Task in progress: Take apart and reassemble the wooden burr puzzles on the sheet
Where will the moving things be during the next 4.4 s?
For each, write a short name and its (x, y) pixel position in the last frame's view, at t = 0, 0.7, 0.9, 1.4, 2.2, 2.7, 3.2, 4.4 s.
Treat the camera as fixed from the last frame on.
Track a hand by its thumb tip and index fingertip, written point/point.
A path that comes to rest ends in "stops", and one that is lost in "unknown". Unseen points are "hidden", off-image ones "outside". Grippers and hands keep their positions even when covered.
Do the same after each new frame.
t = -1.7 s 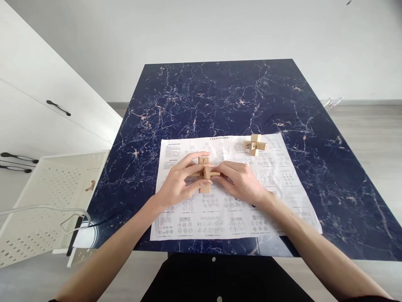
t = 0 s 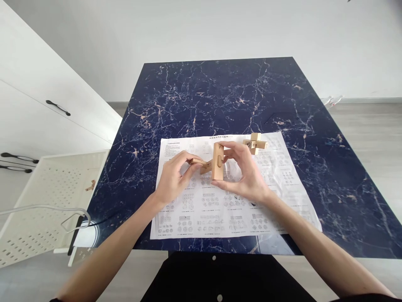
flat notched wooden slat marked 1: (218, 162) (213, 168) (211, 171) (211, 171) (211, 171) (211, 171) (211, 171) (200, 174)
flat slotted wooden slat marked 2: (206, 167) (196, 155) (203, 160) (211, 168) (213, 166) (214, 166) (221, 162) (210, 171)
flat notched wooden slat marked 3: (200, 163) (198, 156) (200, 159) (207, 168) (198, 161) (197, 160) (182, 170) (191, 179)
left hand: (203, 164)/(203, 164) (188, 148)/(189, 155) (196, 153)/(196, 160) (202, 159)/(203, 165) (196, 154)/(194, 162) (193, 153)/(192, 160) (184, 151)/(190, 155) (212, 194)/(215, 162)
right hand: (211, 182)/(221, 146) (208, 178)/(209, 153) (204, 182)/(213, 141) (209, 179)/(209, 150) (211, 178)/(213, 146) (214, 178)/(215, 146) (214, 175)/(215, 145) (212, 186)/(206, 152)

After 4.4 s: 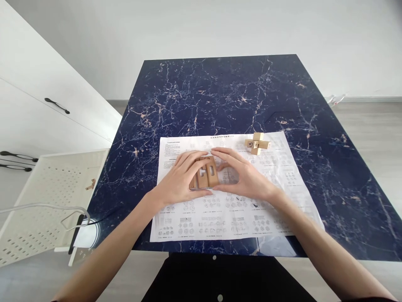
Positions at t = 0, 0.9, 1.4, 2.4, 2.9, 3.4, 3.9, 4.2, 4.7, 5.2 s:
flat notched wooden slat marked 1: (202, 174) (169, 152) (165, 150) stops
flat slotted wooden slat marked 2: (212, 171) (174, 147) stops
flat notched wooden slat marked 3: (193, 180) (170, 165) (158, 157) stops
pale notched wooden block marked 1: (256, 144) (256, 144) (256, 144) (256, 144) (255, 140) (256, 144) (256, 143) (254, 140) (239, 143) (223, 159)
pale notched wooden block marked 2: (258, 141) (258, 141) (258, 141) (258, 141) (260, 137) (260, 137) (261, 136) (256, 136) (240, 140) (220, 164)
pale notched wooden block marked 3: (258, 144) (258, 144) (258, 144) (258, 144) (253, 146) (254, 146) (254, 146) (251, 146) (236, 147) (223, 161)
left hand: (214, 195)/(217, 162) (184, 153)/(176, 140) (195, 165)/(197, 165) (199, 170)/(199, 171) (198, 170)/(198, 171) (198, 170)/(199, 172) (198, 171)/(199, 172) (198, 170)/(198, 172) (199, 171)/(198, 172) (204, 176)/(202, 169)
right hand: (214, 186)/(208, 152) (220, 171)/(212, 163) (229, 156)/(230, 141) (236, 145)/(240, 140) (235, 144)/(240, 146) (237, 144)/(241, 142) (236, 147)/(241, 142) (235, 149)/(239, 146) (232, 148)/(234, 159) (229, 155)/(242, 177)

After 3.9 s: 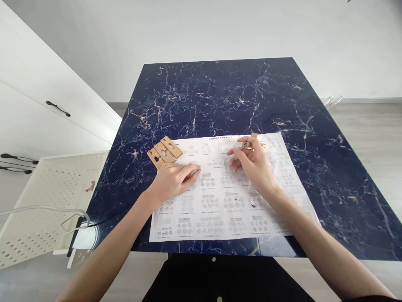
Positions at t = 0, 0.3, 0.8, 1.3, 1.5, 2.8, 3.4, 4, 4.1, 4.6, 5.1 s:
pale notched wooden block marked 1: (251, 144) (249, 141) (234, 144) (219, 160) (215, 169) (202, 167) (196, 164) (201, 166) stops
pale notched wooden block marked 2: (256, 138) (252, 137) (236, 141) (217, 165) (214, 175) (202, 171) (195, 175) (192, 171) stops
pale notched wooden block marked 3: (249, 147) (246, 148) (230, 148) (218, 162) (214, 171) (205, 170) (204, 176) (200, 175) (199, 175) (203, 177) (203, 177)
left hand: (197, 172)/(197, 173) (197, 171)/(196, 173) (197, 172)/(196, 173) (202, 177)/(201, 170) (210, 188)/(206, 160) (212, 179)/(206, 170) (204, 172)/(203, 176) (209, 185)/(206, 174) (209, 187)/(206, 174) (200, 167)/(208, 172) (202, 163)/(207, 173)
right hand: (234, 149)/(239, 144) (232, 151)/(237, 147) (229, 149)/(232, 160) (227, 156)/(239, 178) (224, 163)/(240, 184) (214, 173)/(213, 170) (212, 181)/(204, 173) (209, 182)/(207, 182) (207, 183)/(210, 181) (207, 183)/(206, 170) (206, 185)/(206, 173)

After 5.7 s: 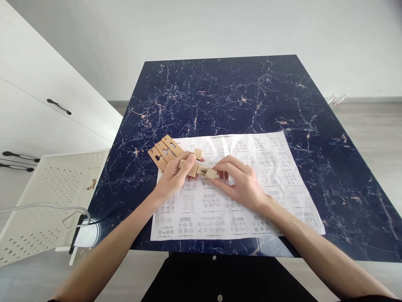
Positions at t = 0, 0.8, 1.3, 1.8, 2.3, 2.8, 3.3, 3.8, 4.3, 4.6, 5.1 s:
pale notched wooden block marked 1: (197, 156) (199, 157) (205, 162) (207, 170) (211, 179) (204, 161) (202, 166) (201, 167) stops
pale notched wooden block marked 2: (188, 167) (192, 166) (196, 169) (199, 171) (204, 164) (217, 166) (217, 166) (217, 166) (217, 166) (215, 166) (207, 164)
pale notched wooden block marked 3: (207, 172) (213, 167) (212, 170) (216, 171) (216, 165) (225, 146) (226, 151) (227, 168) (224, 169) (223, 169) (214, 163)
left hand: (196, 155)/(203, 167) (206, 164)/(208, 161) (209, 173)/(211, 169) (212, 179)/(216, 171) (210, 180)/(215, 180) (208, 168)/(206, 171) (205, 168)/(202, 164) (205, 170)/(201, 164) (207, 174)/(202, 169) (206, 171)/(200, 164) (205, 176)/(203, 162)
right hand: (210, 177)/(212, 176) (219, 163)/(219, 158) (211, 175)/(212, 176) (221, 166)/(222, 180) (224, 157)/(230, 178) (238, 145)/(232, 164) (241, 143)/(233, 151) (232, 154)/(233, 165) (225, 157)/(226, 162) (224, 158)/(223, 158) (220, 163)/(217, 159)

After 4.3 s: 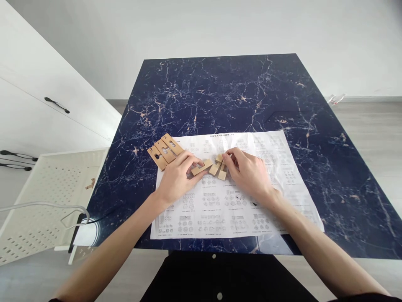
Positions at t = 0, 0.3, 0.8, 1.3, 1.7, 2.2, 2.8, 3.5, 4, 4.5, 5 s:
pale notched wooden block marked 1: (202, 167) (200, 165) (199, 166) (195, 168) (191, 165) (182, 164) (172, 163) stops
pale notched wooden block marked 2: (216, 164) (215, 164) (207, 163) (200, 166) (194, 165) (188, 166) (178, 163) stops
pale notched wooden block marked 3: (224, 168) (223, 168) (214, 162) (204, 162) (199, 159) (192, 161) (185, 165) stops
left hand: (207, 172)/(202, 167) (206, 169)/(200, 162) (205, 175)/(203, 161) (211, 176)/(210, 156) (197, 166)/(204, 155) (188, 166)/(198, 159) (205, 185)/(204, 197) (205, 184)/(205, 195) stops
right hand: (225, 155)/(226, 160) (224, 156)/(223, 157) (220, 161)/(216, 158) (215, 170)/(207, 165) (214, 172)/(207, 165) (214, 172)/(208, 166) (214, 171)/(208, 167) (214, 171)/(207, 172) stops

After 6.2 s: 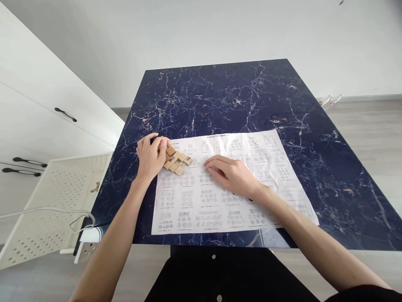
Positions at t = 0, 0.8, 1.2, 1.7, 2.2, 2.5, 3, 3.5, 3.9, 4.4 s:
flat notched wooden slat marked 1: (166, 154) (153, 148) (152, 147) (152, 148) (145, 156) (147, 155) (141, 152) (218, 157) (211, 156) (205, 159)
flat slotted wooden slat marked 2: (170, 148) (155, 146) (155, 146) (154, 147) (148, 152) (146, 152) (139, 148) (216, 153) (208, 154) (203, 153)
flat notched wooden slat marked 3: hidden (150, 150) (149, 149) (149, 149) (140, 156) (149, 158) (143, 153) (219, 160) (213, 158) (211, 158)
left hand: (164, 141)/(169, 143) (159, 149)/(157, 147) (158, 151)/(160, 144) (156, 149)/(159, 145) (157, 155)/(133, 146) (153, 159)/(142, 157) (143, 158)/(137, 152) (228, 164)/(225, 169) (222, 164)/(219, 163) (217, 167)/(215, 159)
right hand: (211, 169)/(205, 172) (211, 169)/(205, 172) (210, 170)/(205, 173) (209, 169)/(204, 173) (209, 169)/(204, 173) (209, 169)/(204, 174) (209, 169)/(205, 173) (221, 150)/(215, 153) (216, 153)/(214, 156) (213, 159)/(209, 153)

